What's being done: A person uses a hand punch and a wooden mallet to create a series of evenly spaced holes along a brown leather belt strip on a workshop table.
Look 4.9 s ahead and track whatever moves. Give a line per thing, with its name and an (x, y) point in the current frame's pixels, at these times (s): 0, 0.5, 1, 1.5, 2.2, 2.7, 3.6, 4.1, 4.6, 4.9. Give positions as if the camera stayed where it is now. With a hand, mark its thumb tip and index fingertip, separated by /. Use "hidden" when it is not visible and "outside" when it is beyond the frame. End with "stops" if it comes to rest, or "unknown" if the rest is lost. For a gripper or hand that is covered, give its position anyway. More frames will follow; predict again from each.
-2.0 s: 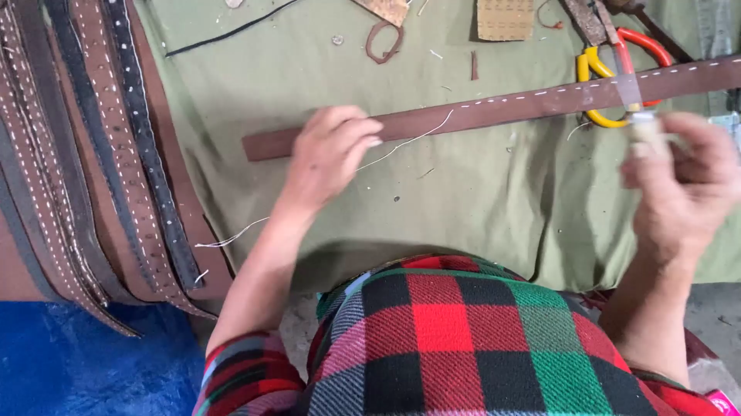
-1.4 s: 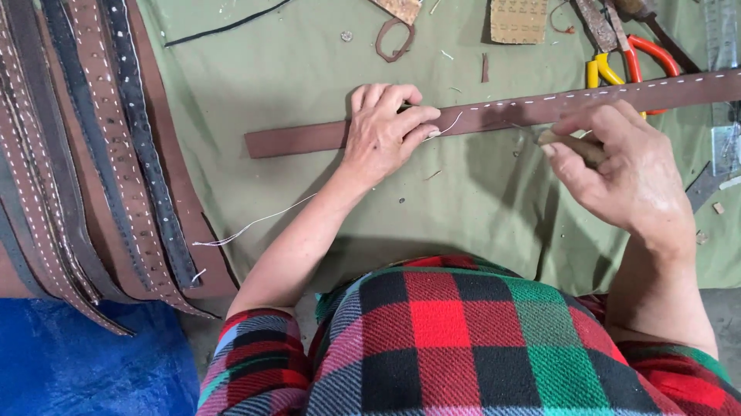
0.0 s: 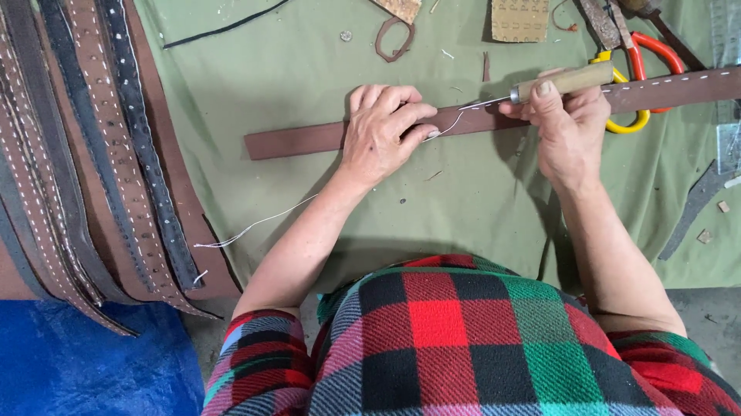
awl with pale wooden handle: (546, 86) (542, 88) (499, 102) (466, 97) (483, 95) (469, 94) (445, 91) (400, 99) (351, 91) (375, 100)
chisel with thick dark wooden handle (mallet): (652, 14) (652, 14) (652, 14) (652, 14) outside (524, 90) (585, 62) stops
partly stitched brown leather belt strip: (492, 117) (490, 117) (570, 106) (570, 106) (528, 119) (509, 129) (527, 110) stops
left hand: (435, 125)/(431, 115) (435, 125)/(431, 114) (499, 138)/(505, 69) (490, 111)/(495, 82) (499, 113)/(500, 101) (496, 113)/(485, 102) (473, 115)/(462, 75) (415, 110)/(409, 77) (360, 94)/(347, 71) (388, 107)/(376, 81)
right hand: (540, 82)/(534, 90) (527, 87)/(527, 90) (472, 119)/(487, 95) outside outside/(703, 63) (623, 168)/(671, 71) (456, 125)/(472, 89) (446, 129)/(466, 97) stops

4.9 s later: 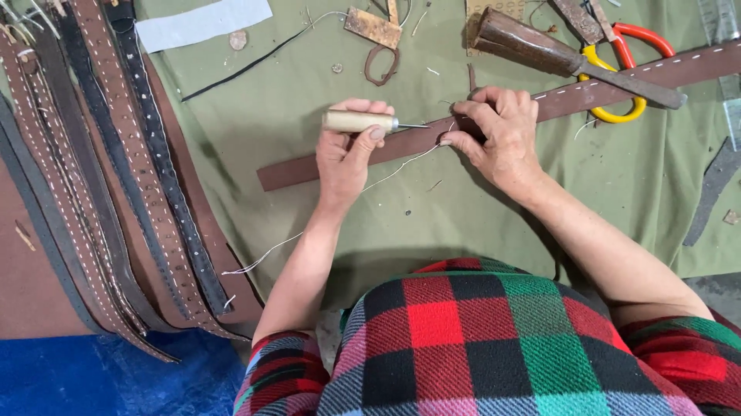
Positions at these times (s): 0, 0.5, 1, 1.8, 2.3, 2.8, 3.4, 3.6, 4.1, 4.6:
awl with pale wooden handle: (367, 122) (377, 121) (403, 122) (444, 107) (436, 112) (432, 117) (417, 111) (402, 110) (377, 116) (366, 123)
chisel with thick dark wooden handle (mallet): (564, 60) (564, 60) (564, 60) outside (506, 83) (478, 103) (574, 37) stops
partly stitched brown leather belt strip: (509, 111) (511, 112) (512, 110) (480, 150) (480, 150) (480, 150) (480, 150) (510, 117) (510, 110) (524, 109)
left hand: (379, 127)/(366, 105) (392, 126)/(377, 102) (426, 134)/(417, 106) (456, 128)/(455, 103) (442, 126)/(444, 114) (443, 131)/(451, 112) (439, 135)/(435, 97) (435, 127)/(419, 96) (397, 123)/(389, 110) (370, 122)/(356, 107)
right hand: (442, 138)/(457, 108) (442, 138)/(457, 107) (448, 136)/(462, 104) (628, 108)/(600, 29) (631, 156)/(668, 73) (492, 151)/(487, 88) (481, 120)/(484, 92) (445, 153)/(448, 121) (441, 150)/(444, 122) (443, 148)/(445, 122)

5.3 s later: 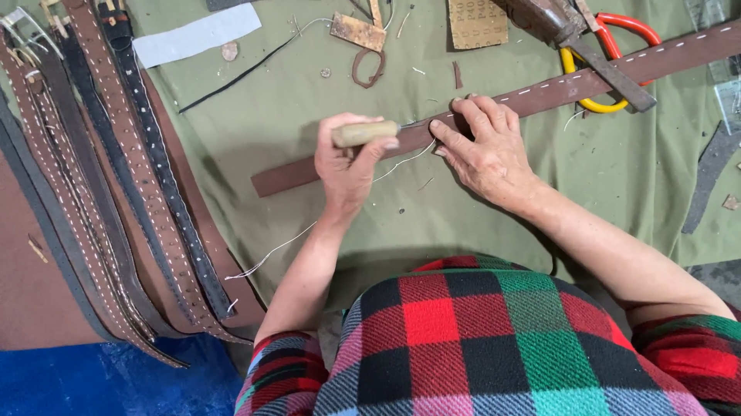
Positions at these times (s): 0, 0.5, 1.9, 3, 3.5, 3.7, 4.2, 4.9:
awl with pale wooden handle: (370, 133) (358, 122) (393, 119) (420, 113) (387, 121) (376, 128) (357, 122) (360, 118)
chisel with thick dark wooden handle (mallet): (565, 31) (565, 31) (565, 31) (532, 28) (546, 53) stops
partly stitched brown leather belt strip: (513, 105) (517, 103) (513, 108) (497, 117) (523, 104) (506, 107) (501, 110) (499, 107)
left hand: (389, 136)/(356, 116) (357, 122)/(331, 98) (416, 128)/(400, 92) (429, 132)/(432, 99) (412, 131)/(393, 104) (411, 132)/(382, 112) (390, 117)/(379, 116) (386, 118)/(363, 100)
right hand: (437, 145)/(433, 124) (438, 145)/(433, 126) (441, 145)/(434, 119) (512, 87)/(535, 12) (436, 125)/(443, 95) (411, 140)/(422, 114) (409, 134)/(421, 119) (407, 133)/(417, 107)

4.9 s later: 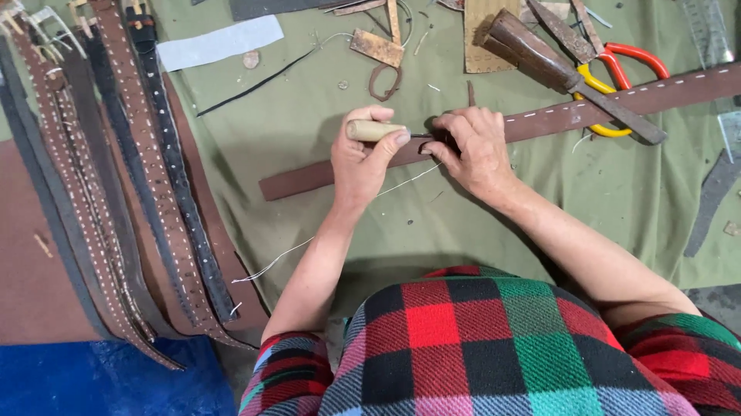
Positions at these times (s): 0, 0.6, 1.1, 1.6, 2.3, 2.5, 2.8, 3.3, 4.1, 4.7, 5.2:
awl with pale wooden handle: (381, 132) (368, 135) (458, 161) (485, 172) (494, 165) (488, 173) (481, 174) (478, 174) (475, 175) (474, 183) (483, 183)
partly stitched brown leather belt strip: (514, 127) (519, 127) (526, 132) (507, 132) (507, 131) (507, 129) (506, 131) stops
left hand: (406, 133)/(384, 115) (372, 132)/(359, 119) (457, 165)/(453, 137) (438, 151)/(436, 138) (433, 147)/(426, 133) (425, 143)/(425, 134) (425, 142)/(426, 128) (424, 143)/(425, 135) stops
right hand: (423, 148)/(434, 123) (423, 150)/(435, 126) (439, 186)/(447, 120) (484, 185)/(481, 160) (504, 180)/(496, 155) (504, 171)/(488, 160) (486, 178)/(473, 163) (480, 190)/(475, 162) (472, 182)/(475, 165) (480, 185)/(470, 166) (489, 171)/(471, 176)

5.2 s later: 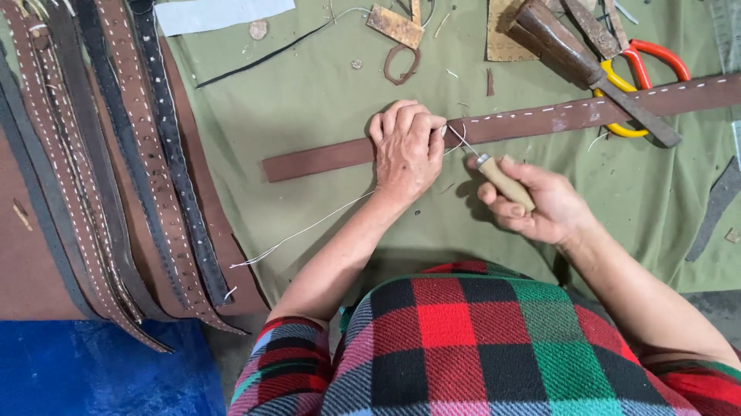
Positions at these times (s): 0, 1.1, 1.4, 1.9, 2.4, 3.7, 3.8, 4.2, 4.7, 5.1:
awl with pale wooden handle: (496, 176) (485, 174) (483, 172) (485, 203) (503, 186) (487, 157) (488, 156) (488, 151) hidden hidden
partly stitched brown leather belt strip: (516, 122) (514, 125) (515, 124) (517, 123) (520, 126) (508, 126) (509, 126) (508, 125) (558, 120) (553, 119)
left hand: (438, 130)/(439, 124) (437, 131)/(437, 126) (436, 131)/(437, 126) (436, 130)/(438, 124) (412, 132)/(413, 126) (419, 141)/(410, 129) (419, 141)/(410, 129) (418, 141)/(410, 128) (451, 154)/(438, 117) (446, 148)/(447, 130)
right hand: (503, 163)/(483, 168) (469, 195)/(481, 153) (482, 175)/(480, 169) (482, 207)/(476, 207) (500, 197)/(506, 169) (497, 163)/(503, 148) (498, 163)/(503, 148) (491, 158)/(494, 141) (461, 132)/(458, 111) (442, 107)/(435, 80)

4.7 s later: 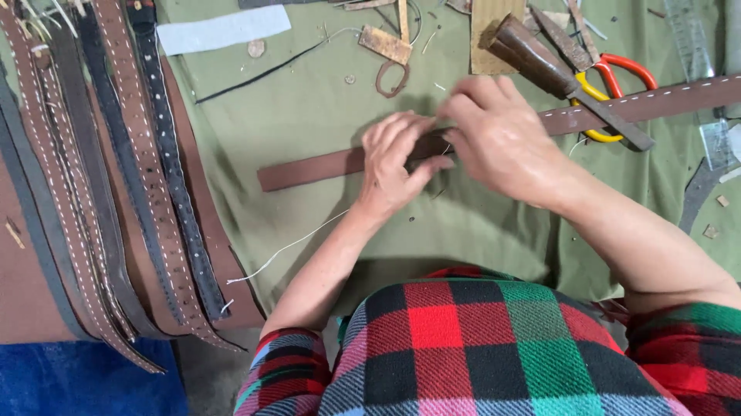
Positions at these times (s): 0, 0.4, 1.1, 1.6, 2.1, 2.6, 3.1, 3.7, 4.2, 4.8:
awl with pale wooden handle: hidden hidden (437, 127) (438, 127) (434, 128) (440, 143) (492, 140) (473, 164) (485, 152) (496, 158)
chisel with thick dark wooden handle (mallet): (563, 82) (563, 82) (538, 64) (591, 116) (577, 80) (592, 97) stops
partly stitched brown leather belt strip: (544, 122) (540, 123) (500, 140) (500, 140) (500, 140) (537, 132) (501, 134) stops
left hand: (445, 158)/(432, 124) (441, 153)/(441, 136) (449, 140)/(446, 121) (445, 141)/(438, 137) (450, 140)/(446, 124) (456, 147)/(448, 133) (418, 149)/(420, 134) (420, 146)/(422, 137) stops
right hand: (455, 137)/(451, 117) (436, 112)/(429, 88) (537, 108)/(560, 32) (528, 187)/(575, 91) (563, 98)/(579, 44) (453, 170)/(438, 131) (505, 148)/(522, 127) (486, 186)/(471, 177) (501, 171)/(500, 155) (489, 170)/(483, 141)

